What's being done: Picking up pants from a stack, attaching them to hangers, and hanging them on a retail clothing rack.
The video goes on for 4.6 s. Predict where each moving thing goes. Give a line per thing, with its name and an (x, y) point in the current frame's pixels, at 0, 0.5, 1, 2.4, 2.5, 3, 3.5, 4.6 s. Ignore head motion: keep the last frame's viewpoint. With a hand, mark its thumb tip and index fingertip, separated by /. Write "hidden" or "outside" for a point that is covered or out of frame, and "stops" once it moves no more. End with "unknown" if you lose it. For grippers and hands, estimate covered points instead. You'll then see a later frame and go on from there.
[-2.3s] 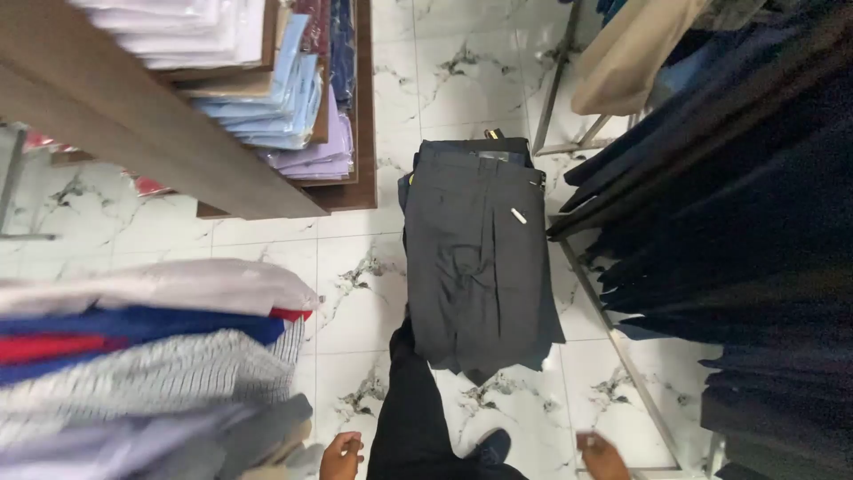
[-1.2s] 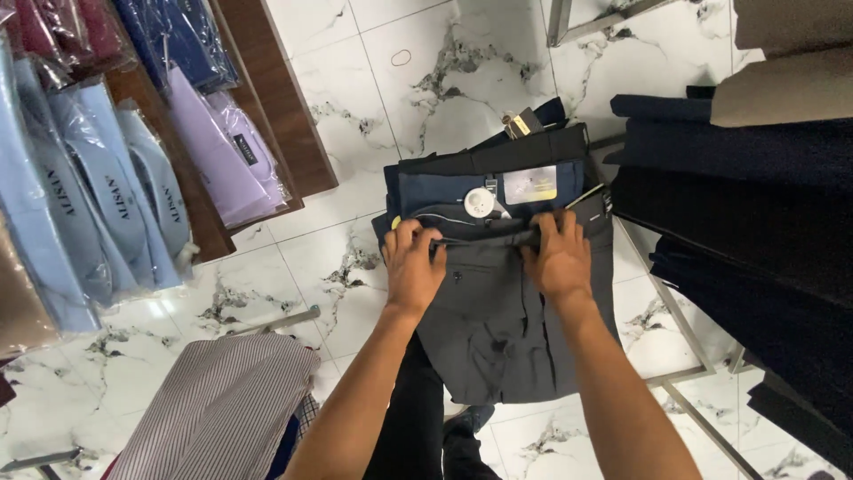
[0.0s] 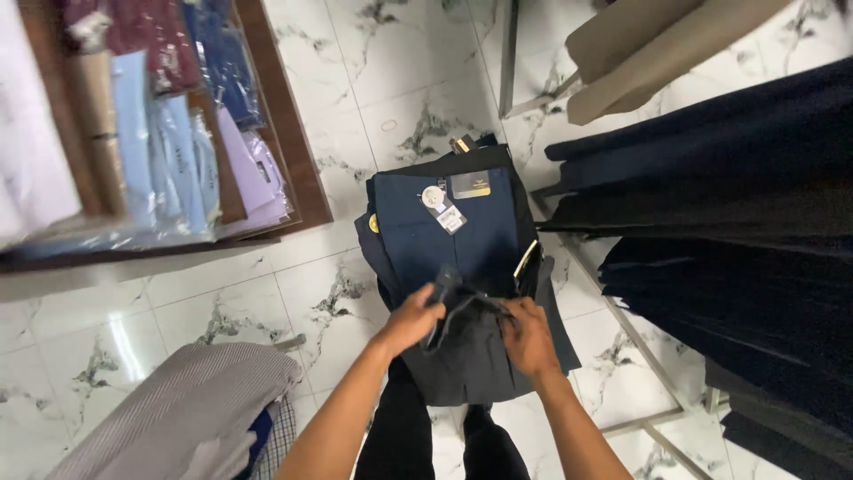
dark gray trousers: (477, 349) (526, 445) outside outside outside outside outside outside
left hand: (441, 307)/(430, 289) outside outside outside outside outside outside outside
right hand: (505, 321)/(495, 307) outside outside outside outside outside outside outside

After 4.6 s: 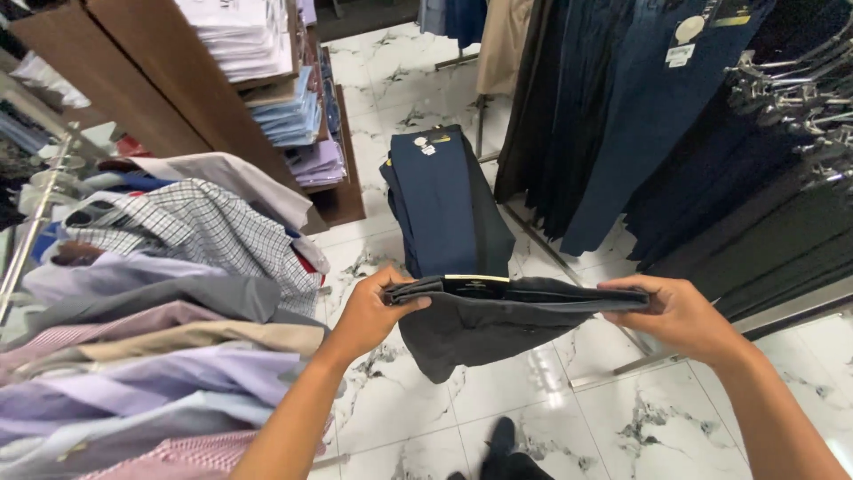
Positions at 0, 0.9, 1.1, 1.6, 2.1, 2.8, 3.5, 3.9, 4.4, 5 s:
dark gray trousers: (486, 323) (522, 308) (536, 377) (491, 315) (503, 362) (529, 396) (549, 398) (504, 329) (481, 358) (437, 303)
left hand: (428, 301)/(402, 301) (449, 286)/(443, 284) (465, 399)/(468, 386) (413, 267)/(415, 240) (429, 345)/(423, 346) (461, 395)/(452, 393) (488, 415)/(485, 420) (416, 288)/(407, 276) (421, 327)/(424, 319) (395, 296)/(407, 301)
right hand: (608, 318)/(594, 292) (605, 266)/(613, 271) (622, 374)/(635, 387) (612, 244)/(593, 222) (581, 298)/(569, 307) (591, 336)/(602, 349) (621, 369)/(631, 378) (602, 253)/(581, 236) (556, 326)/(560, 328) (529, 342)/(523, 354)

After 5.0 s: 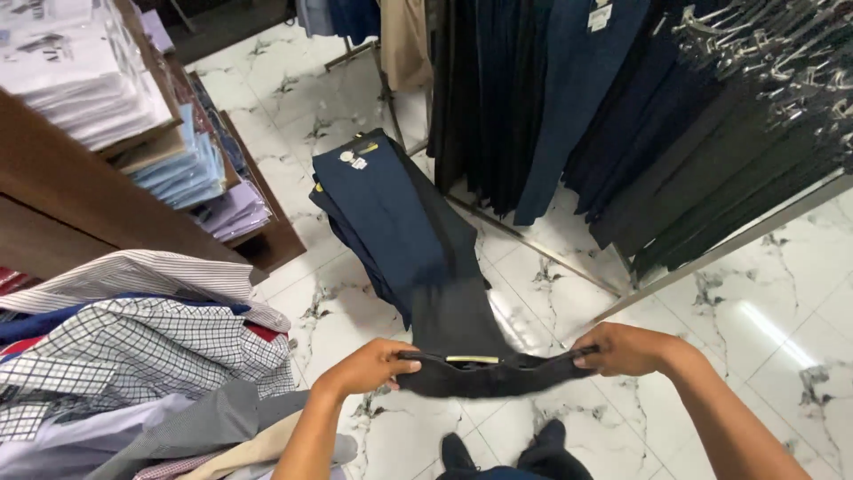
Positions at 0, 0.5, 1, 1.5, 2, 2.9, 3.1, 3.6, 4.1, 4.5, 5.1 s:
dark gray trousers: (467, 353) (491, 268) (558, 237) (563, 184) (565, 114) (547, 93) (549, 93) (511, 105) (514, 110) (547, 177) (608, 260)
black and metal clip hanger: hidden hidden hidden hidden hidden outside outside outside (557, 63) (597, 156) (657, 243)
left hand: (420, 365)/(431, 362) (410, 230)/(406, 220) (500, 221)/(502, 223) (545, 167)/(542, 175) (553, 99)/(554, 107) (536, 77)/(534, 87) (536, 75)/(534, 88) (518, 80)/(520, 87) (507, 95)/(509, 107) (545, 159)/(544, 168) (600, 232)/(597, 246)
right hand: (578, 363)/(573, 376) (600, 216)/(584, 190) (644, 198)/(633, 200) (654, 193)/(631, 191) (651, 5)/(626, 4) outside outside outside (540, 54)/(544, 48) (579, 140)/(584, 127) (618, 231)/(629, 220)

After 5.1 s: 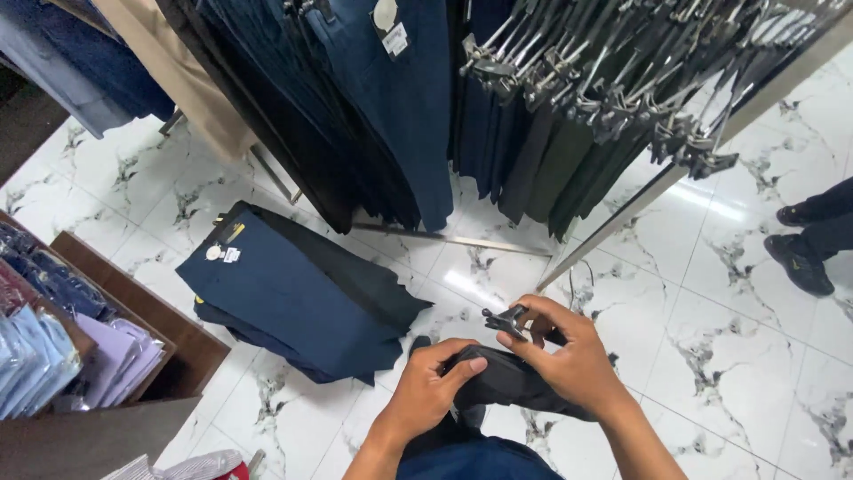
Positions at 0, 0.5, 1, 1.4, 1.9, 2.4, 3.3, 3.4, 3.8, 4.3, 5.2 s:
dark gray trousers: (504, 383) (488, 403) (486, 387) (489, 391) (485, 403) (497, 400) (486, 391) (488, 390) (478, 361) (397, 328) (312, 324)
black and metal clip hanger: (546, 340) (544, 374) (544, 363) (546, 362) (545, 363) (563, 356) (545, 353) (547, 349) (494, 329) (403, 299) (310, 288)
left hand: (483, 356)/(488, 358) (485, 376)/(496, 370) (472, 373)/(470, 363) (476, 377)/(472, 366) (480, 378)/(458, 388) (482, 386)/(484, 370) (497, 378)/(483, 342) (496, 372)/(491, 348) (442, 350)/(439, 329) (326, 333)/(327, 314) (225, 307)/(235, 293)
right hand: (503, 338)/(510, 316) (507, 382)/(499, 340) (521, 361)/(508, 332) (523, 361)/(511, 340) (501, 365)/(491, 351) (525, 364)/(510, 350) (492, 361)/(476, 339) (489, 356)/(476, 327) (619, 286)/(597, 274) (467, 296)/(474, 262) (396, 294)/(393, 291)

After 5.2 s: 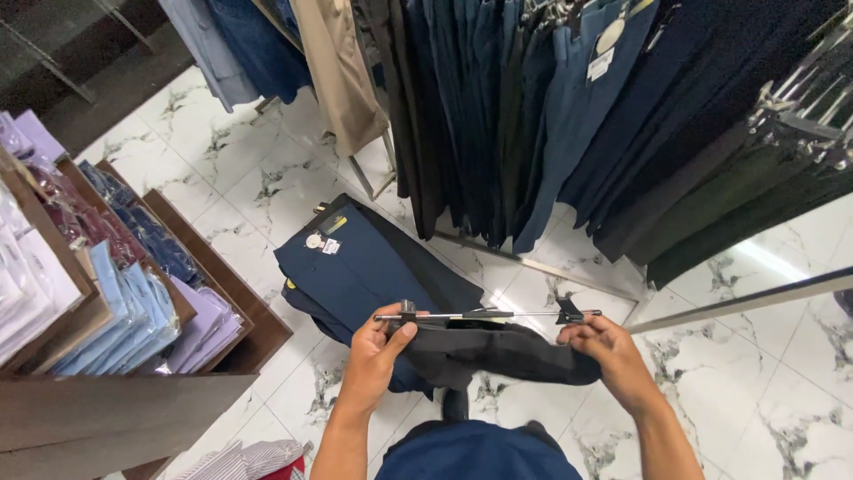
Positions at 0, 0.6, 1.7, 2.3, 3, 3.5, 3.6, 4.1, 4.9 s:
dark gray trousers: (486, 355) (476, 351) (502, 344) (498, 343) (476, 351) (487, 342) (490, 341) (488, 344) (535, 377)
black and metal clip hanger: (486, 315) (481, 316) (520, 317) (519, 314) (487, 320) (501, 316) (504, 314) (501, 315) (527, 340)
left hand: (412, 323)/(409, 306) (411, 321)/(412, 304) (442, 307)/(445, 291) (432, 306)/(437, 290) (403, 307)/(411, 289) (410, 303)/(415, 286) (410, 304)/(413, 286) (407, 305)/(410, 286) (545, 397)/(571, 313)
right hand: (574, 338)/(567, 333) (567, 317)/(547, 324) (578, 322)/(590, 322) (579, 321)/(584, 313) (554, 342)/(560, 308) (567, 328)/(569, 338) (573, 328)/(575, 338) (575, 328)/(575, 340) (538, 340)/(540, 348)

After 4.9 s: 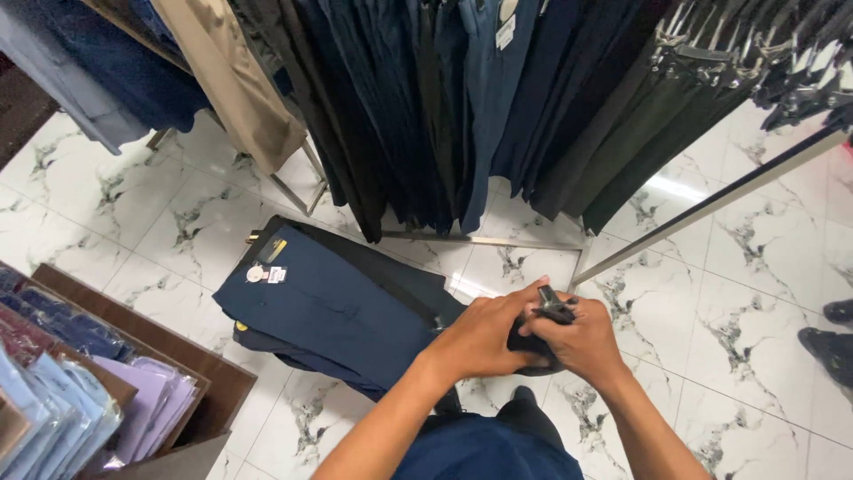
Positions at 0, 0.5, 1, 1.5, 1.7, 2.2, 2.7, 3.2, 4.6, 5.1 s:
dark gray trousers: (530, 349) (529, 369) (508, 359) (536, 348) (538, 344) (540, 350) (525, 356) (520, 358) (525, 364) (524, 357)
black and metal clip hanger: (513, 316) (540, 316) (488, 315) (491, 313) (487, 317) (486, 321) (473, 320) (475, 319) (470, 326) (473, 317)
left hand: (546, 366)/(548, 278) (571, 349)/(568, 340) (533, 330)/(531, 317) (520, 314)/(526, 283) (519, 314)/(525, 288) (527, 325)/(520, 296) (514, 327)/(507, 290) (514, 328)/(520, 300) (522, 335)/(525, 308) (520, 331)/(525, 308)
right hand: (523, 313)/(526, 320) (552, 315)/(580, 295) (550, 326)/(548, 325) (561, 317)/(555, 306) (557, 319)/(551, 308) (559, 314)/(555, 305) (558, 339)/(546, 324) (551, 344)/(534, 329) stops

